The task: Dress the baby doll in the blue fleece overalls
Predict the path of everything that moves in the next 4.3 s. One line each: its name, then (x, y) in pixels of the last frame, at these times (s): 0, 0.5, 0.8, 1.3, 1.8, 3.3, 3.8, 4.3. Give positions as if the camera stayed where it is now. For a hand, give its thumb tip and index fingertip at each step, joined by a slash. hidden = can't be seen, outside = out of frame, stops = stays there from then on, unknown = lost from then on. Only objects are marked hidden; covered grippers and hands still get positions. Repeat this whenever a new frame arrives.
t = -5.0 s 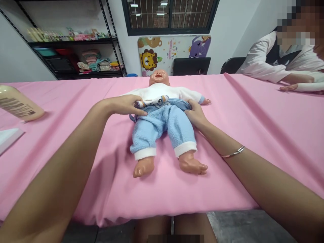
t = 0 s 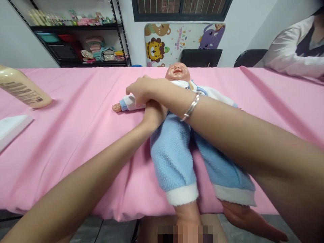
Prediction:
blue fleece overalls: hidden (183, 137) (191, 127) (188, 123) (184, 121) hidden (181, 122) (183, 124)
baby doll in white top: hidden (186, 118) (188, 114) (184, 111) (180, 109) (177, 112) (179, 112) (183, 114)

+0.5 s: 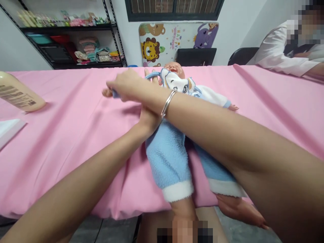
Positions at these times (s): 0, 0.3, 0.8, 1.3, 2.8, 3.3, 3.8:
blue fleece overalls: (178, 135) (185, 125) (182, 121) (179, 119) hidden (176, 120) (178, 122)
baby doll in white top: (181, 116) (183, 112) (178, 110) (175, 108) (173, 110) (174, 111) (178, 112)
left hand: (166, 96)/(166, 83) (165, 89)/(157, 67) (159, 88)/(157, 82) (153, 83)/(151, 78) unknown

